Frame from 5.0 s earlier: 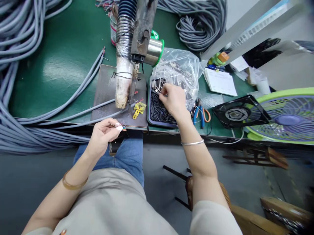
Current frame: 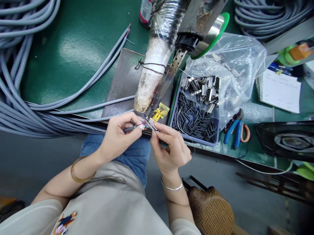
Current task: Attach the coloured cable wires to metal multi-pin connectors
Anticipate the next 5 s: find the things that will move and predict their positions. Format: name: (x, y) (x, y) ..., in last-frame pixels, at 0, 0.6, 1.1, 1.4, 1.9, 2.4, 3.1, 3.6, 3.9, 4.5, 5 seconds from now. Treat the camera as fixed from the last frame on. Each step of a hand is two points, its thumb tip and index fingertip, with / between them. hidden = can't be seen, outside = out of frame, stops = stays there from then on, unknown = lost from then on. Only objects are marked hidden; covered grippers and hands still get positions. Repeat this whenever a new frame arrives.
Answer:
grey cable with coloured wire ends: (132, 128) (132, 127) (132, 127) (132, 127) (133, 127) (132, 128) (132, 127) (132, 126) (131, 129) (123, 134) (119, 135)
metal multi-pin connector: (151, 125) (149, 122) (149, 122) (149, 121) (150, 122) (148, 122) (148, 121) (148, 121) (149, 124) (139, 130) (136, 131)
thin solder wire: (194, 149) (192, 149) (192, 147) (191, 144) (191, 144) (190, 142) (190, 143) (189, 139) (180, 128) (181, 149) (182, 150)
left hand: (145, 127)/(142, 130) (144, 125)/(141, 128) (143, 123)/(141, 128) (145, 124)/(142, 128) (145, 124)/(144, 129) (147, 123)/(142, 128) (145, 123)/(142, 129) (146, 123)/(143, 128) (146, 127)/(142, 131) (137, 137)/(133, 125) (129, 140)/(128, 138)
right hand: (152, 132)/(153, 135) (150, 130)/(151, 136) (150, 129)/(152, 135) (149, 128)/(151, 134) (150, 128)/(152, 133) (148, 131)/(149, 136) (150, 128)/(151, 133) (147, 128)/(148, 133) (167, 139)/(164, 135) (145, 137)/(145, 141) (144, 139)/(143, 141)

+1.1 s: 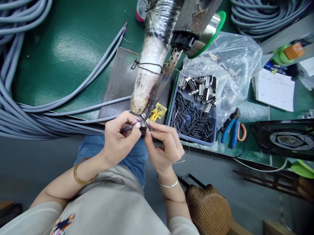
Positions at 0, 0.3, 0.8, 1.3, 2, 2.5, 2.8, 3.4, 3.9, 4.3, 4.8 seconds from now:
grey cable with coloured wire ends: (129, 128) (128, 129) (129, 129) (129, 129) (128, 128) (129, 127) (127, 130) (119, 135) (115, 137) (109, 139) (118, 137)
metal multi-pin connector: (146, 123) (146, 122) (147, 123) (145, 123) (145, 122) (145, 122) (146, 125) (136, 132) (133, 132) (129, 134) (135, 131)
thin solder wire: (188, 148) (188, 145) (188, 145) (187, 142) (187, 144) (186, 139) (177, 129) (178, 150) (179, 151) (178, 150) (182, 150)
left hand: (140, 124)/(137, 130) (142, 125)/(138, 129) (141, 125)/(140, 130) (143, 124)/(139, 129) (141, 124)/(138, 130) (143, 124)/(139, 129) (143, 128)/(138, 132) (134, 138)/(129, 126) (125, 142)/(124, 139) (116, 143)/(114, 141) (129, 137)/(124, 135)
right hand: (147, 130)/(149, 136) (146, 129)/(148, 135) (147, 129)/(148, 134) (145, 132)/(146, 137) (146, 128)/(148, 134) (144, 129)/(145, 134) (163, 140)/(161, 136) (141, 138)/(142, 142) (141, 140)/(140, 142) (135, 143)/(134, 149) (141, 140)/(141, 143)

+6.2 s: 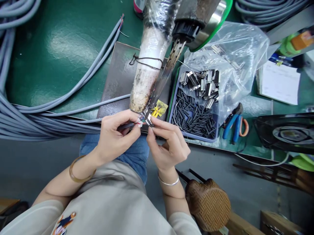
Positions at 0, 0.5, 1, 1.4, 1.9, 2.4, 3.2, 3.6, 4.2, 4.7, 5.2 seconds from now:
metal multi-pin connector: (148, 119) (143, 121) (146, 119) (146, 121) (142, 119) (143, 119) (145, 119) (146, 123) (141, 120) (145, 119) (144, 119)
thin solder wire: (183, 132) (186, 140) (185, 135) (187, 135) (186, 141) (186, 139) (189, 133) (190, 132) (187, 139) (190, 135) (190, 127)
left hand: (140, 124)/(142, 127) (141, 129)/(137, 128) (141, 124)/(138, 128) (142, 125)/(137, 128) (142, 127)/(135, 126) (143, 125)/(136, 125) (142, 123)/(137, 127) (142, 128)/(138, 127) (139, 127)/(135, 127) (139, 122)/(137, 126) (141, 121)/(138, 125)
right hand: (149, 129)/(150, 132) (149, 129)/(149, 133) (148, 127)/(149, 130) (147, 131)/(147, 134) (146, 129)/(146, 132) (146, 128)/(146, 131) (145, 128)/(147, 130) (185, 144)/(202, 136) (147, 131)/(146, 134) (149, 128)/(149, 132) (147, 127)/(148, 130)

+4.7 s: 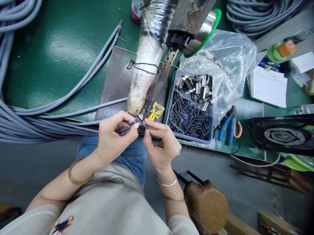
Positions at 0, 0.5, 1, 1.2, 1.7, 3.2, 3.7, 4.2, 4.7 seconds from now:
grey cable with coloured wire ends: (126, 128) (124, 127) (127, 140) (124, 141) (113, 137) (118, 136) (121, 134) (125, 128) (126, 126)
metal multi-pin connector: (141, 121) (141, 121) (145, 136) (144, 139) (137, 137) (136, 132) (137, 128) (142, 123) (144, 122)
thin solder wire: (184, 137) (184, 129) (179, 136) (177, 139) (172, 145) (178, 145) (178, 147) (180, 137) (179, 128)
left hand: (136, 124)/(134, 128) (137, 123)/(134, 127) (140, 142)/(138, 145) (139, 143)/(137, 144) (130, 142)/(127, 138) (129, 137)/(128, 134) (136, 137)/(131, 135) (136, 128)/(134, 130) (138, 125)/(135, 129)
right hand: (146, 130)/(146, 134) (144, 129)/(144, 132) (149, 131)/(151, 132) (145, 137)/(147, 142) (146, 144)/(142, 145) (144, 140)/(142, 142) (142, 138)/(140, 141) (146, 132)/(147, 137) (147, 129)/(148, 135)

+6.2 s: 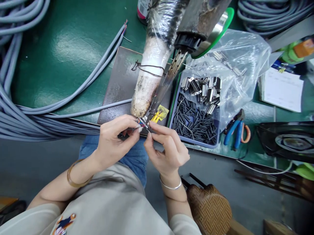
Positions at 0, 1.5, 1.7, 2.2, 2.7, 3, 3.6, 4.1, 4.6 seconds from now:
grey cable with coloured wire ends: (129, 130) (115, 146) (114, 147) (117, 150) (90, 182) (118, 146) (124, 147) (123, 150) (121, 151)
metal multi-pin connector: (145, 125) (138, 143) (138, 146) (139, 149) (126, 173) (138, 144) (142, 154) (140, 157) (139, 158)
small black sleeve tube: hidden hidden hidden hidden hidden (187, 114) (180, 137) (141, 148) (138, 149)
thin solder wire: (189, 131) (177, 158) (175, 159) (187, 164) (279, 177) (236, 147) (218, 152) (195, 158) (188, 159)
left hand: (139, 128)/(141, 131) (124, 150)/(125, 147) (127, 156)/(119, 147) (126, 156)/(131, 155) (113, 189)/(128, 189) (131, 150)/(131, 144) (138, 152)/(139, 151) (136, 155)/(136, 156) (134, 155)/(134, 156)
right hand: (147, 133)/(147, 138) (123, 149)/(122, 146) (129, 152)/(128, 153) (138, 153)/(137, 140) (192, 152)/(186, 143) (186, 116)/(186, 116) (181, 138)/(179, 135) (141, 148)/(142, 151) (140, 147)/(141, 151)

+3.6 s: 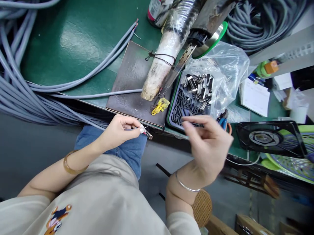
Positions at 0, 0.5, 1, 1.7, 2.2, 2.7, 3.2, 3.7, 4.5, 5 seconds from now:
grey cable with coloured wire ends: (132, 129) (130, 132) (129, 132) (126, 128) (125, 130) (128, 122) (136, 119) (139, 112) stops
metal multi-pin connector: (148, 135) (146, 137) (146, 138) (146, 133) (143, 127) (145, 117) (150, 111) (151, 107) stops
small black sleeve tube: (182, 120) (147, 129) (145, 130) (141, 128) hidden hidden hidden hidden hidden hidden
thin solder wire: (210, 134) (195, 134) (190, 134) hidden hidden (191, 127) (190, 126) (186, 124) (188, 114) (186, 113)
left hand: (145, 133)/(144, 133) (143, 135)/(142, 137) (141, 135)/(141, 137) (141, 128)/(141, 127) (142, 135)/(139, 138) (143, 122)/(142, 123) (146, 116)/(148, 120) (147, 110)/(149, 115) (148, 109)/(151, 112) (147, 108)/(151, 112)
right hand: (183, 120)/(181, 119) (148, 129)/(148, 133) (147, 128)/(147, 132) (149, 129)/(149, 119) (145, 129)/(141, 123) (187, 132)/(196, 123) (155, 120)/(154, 120) (154, 120)/(153, 122) (155, 115)/(154, 115) (153, 114)/(153, 114)

